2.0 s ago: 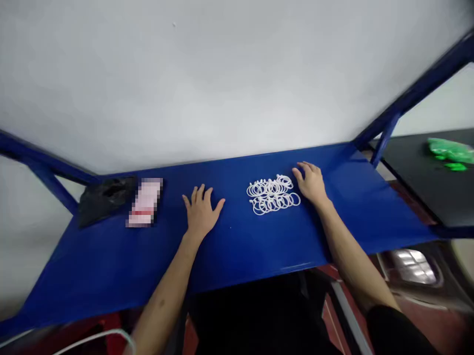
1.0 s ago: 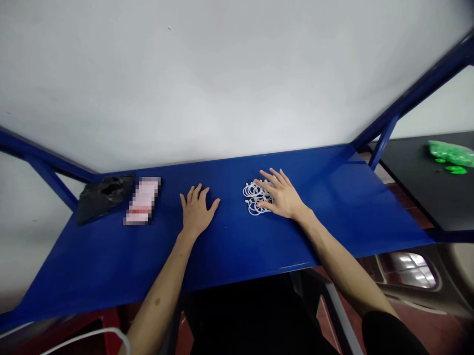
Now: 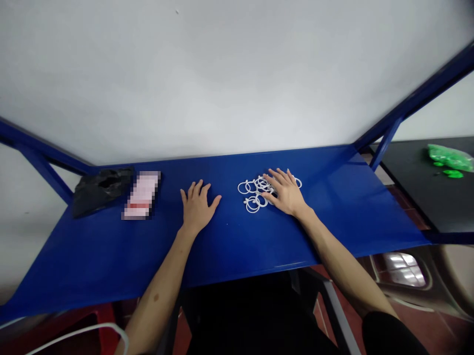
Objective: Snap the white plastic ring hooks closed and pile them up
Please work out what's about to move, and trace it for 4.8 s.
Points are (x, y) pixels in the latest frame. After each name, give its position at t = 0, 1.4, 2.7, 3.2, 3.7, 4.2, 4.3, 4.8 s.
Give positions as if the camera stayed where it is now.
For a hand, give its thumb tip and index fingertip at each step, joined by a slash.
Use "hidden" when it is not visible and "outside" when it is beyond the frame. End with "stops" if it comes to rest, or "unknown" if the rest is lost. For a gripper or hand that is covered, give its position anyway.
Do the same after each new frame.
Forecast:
left hand: (219, 195)/(210, 185) (236, 207)/(235, 204) (235, 202)/(237, 190) (234, 203)/(230, 202) (232, 203)/(230, 203) (232, 197)/(228, 201) stops
right hand: (261, 194)/(263, 175) (248, 217)/(247, 206) (242, 199)/(241, 197) (237, 202)/(239, 200) (239, 202)/(237, 201) (242, 197)/(241, 197) stops

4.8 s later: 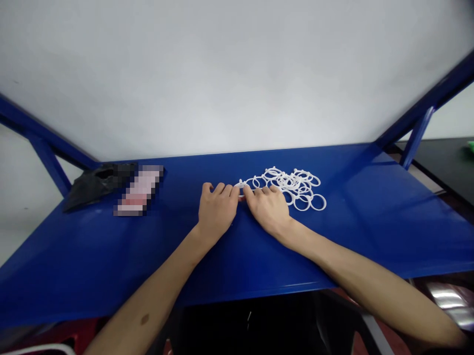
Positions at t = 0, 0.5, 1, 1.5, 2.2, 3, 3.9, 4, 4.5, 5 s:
small bunch of white ring hooks: (241, 189) (237, 188) (238, 187) (213, 180) (200, 177) stops
white plastic ring hook: hidden hidden hidden (251, 184) (251, 184) (251, 184) (236, 186) (241, 186) (244, 185) (248, 190)
white plastic ring hook: hidden hidden hidden (264, 198) (259, 207) (260, 211) (263, 207) (266, 194) (257, 192) (254, 192)
left hand: (237, 193)/(235, 198) (234, 195)/(233, 197) (233, 193)/(234, 197) (213, 187)/(212, 184) (225, 195)/(236, 182) (209, 183)/(209, 175) (234, 192)/(237, 193) (237, 192)/(240, 191) (240, 193)/(244, 191) (245, 198)/(248, 193)
right hand: (246, 194)/(249, 195) (245, 197)/(249, 199) (248, 196)/(249, 200) (270, 179)/(269, 172) (254, 205)/(252, 197) (267, 221)/(260, 218) (269, 213)/(266, 214) (267, 200)/(265, 202) (257, 195)/(256, 194) (256, 200)/(251, 193)

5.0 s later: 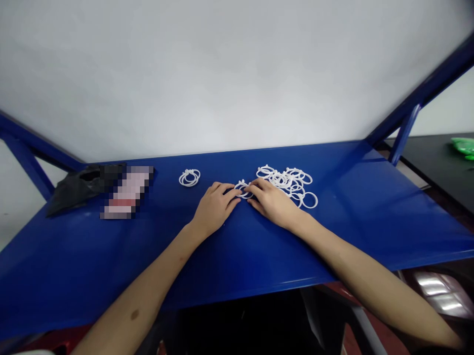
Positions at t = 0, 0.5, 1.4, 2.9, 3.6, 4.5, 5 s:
left hand: (238, 197)/(241, 192) (239, 200)/(241, 198) (238, 201)/(235, 209) (234, 201)/(236, 201) (242, 206)/(242, 204) (237, 206)/(237, 203) (236, 207)/(232, 190)
right hand: (249, 199)/(244, 192) (247, 198)/(245, 201) (247, 202)/(247, 205) (243, 208)/(244, 206) (273, 186)/(277, 184) (245, 202)/(249, 203) (238, 205)/(239, 203)

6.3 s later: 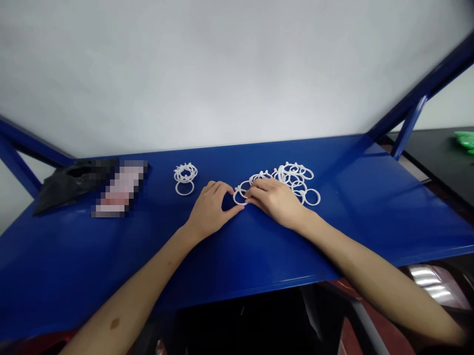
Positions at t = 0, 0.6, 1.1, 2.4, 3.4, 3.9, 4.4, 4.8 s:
small bunch of white ring hooks: (242, 193) (242, 194) (240, 196) (219, 181) (195, 179) stops
white plastic ring hook: hidden hidden hidden hidden (238, 198) (237, 193) (222, 177) (232, 189)
left hand: (241, 204)/(234, 196) (240, 206)/(240, 184) (240, 203)/(238, 202) (216, 185)/(215, 188) (234, 203)/(237, 203) (235, 201)/(237, 199) (223, 184)/(225, 183) (231, 197)/(233, 197)
right hand: (246, 198)/(247, 197) (248, 201)/(248, 203) (244, 202)/(245, 204) (256, 183)/(253, 170) (246, 200)/(241, 195) (245, 198)/(246, 199) (237, 201)/(244, 197) (240, 203)/(240, 205)

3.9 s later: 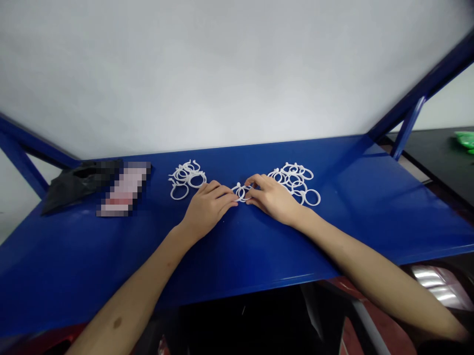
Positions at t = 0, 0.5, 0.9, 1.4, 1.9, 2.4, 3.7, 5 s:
white plastic ring hook: (238, 193) (223, 177) (233, 189) (237, 196) (238, 198) (238, 199) (201, 181) hidden
white plastic ring hook: (245, 194) (243, 193) (239, 196) (240, 198) (240, 199) (241, 199) (202, 182) hidden
left hand: (236, 201)/(238, 199) (224, 184)/(227, 184) (232, 197)/(234, 197) (238, 204)/(239, 203) (238, 206)/(235, 208) (239, 206)/(234, 212) (211, 181)/(210, 179) (231, 197)/(233, 196)
right hand: (246, 198)/(247, 199) (238, 201)/(245, 197) (240, 203)/(241, 204) (246, 201)/(236, 193) (239, 207)/(242, 205) (246, 204)/(246, 208) (279, 179)/(276, 182) (273, 181)/(272, 184)

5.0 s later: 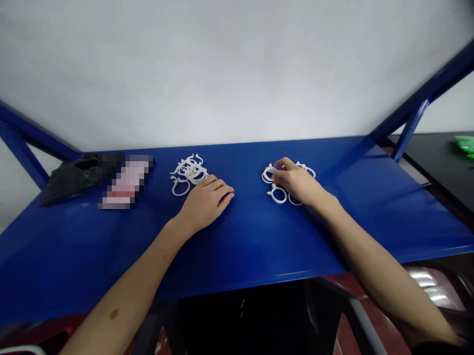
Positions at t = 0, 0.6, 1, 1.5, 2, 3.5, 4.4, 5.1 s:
small bunch of white ring hooks: (270, 175) (254, 182) (241, 197) (241, 189) (213, 169) hidden hidden hidden
white plastic ring hook: (278, 194) (278, 194) (278, 194) (278, 194) (278, 194) (261, 196) (256, 197) (256, 197)
white plastic ring hook: hidden hidden hidden hidden hidden hidden (294, 180) (266, 191)
left hand: (233, 194)/(235, 192) (243, 199)/(246, 192) (246, 202)/(237, 205) (243, 192)/(238, 199) (211, 174)/(213, 169) (215, 165)/(214, 169) (194, 189)/(188, 163) (168, 175)/(172, 163)
right hand: (275, 179)/(273, 182) (261, 183)/(253, 180) (248, 201)/(247, 204) (251, 193)/(252, 200) (280, 170)/(277, 155) (263, 189)/(265, 191) (292, 181)/(289, 183) (263, 193)/(261, 193)

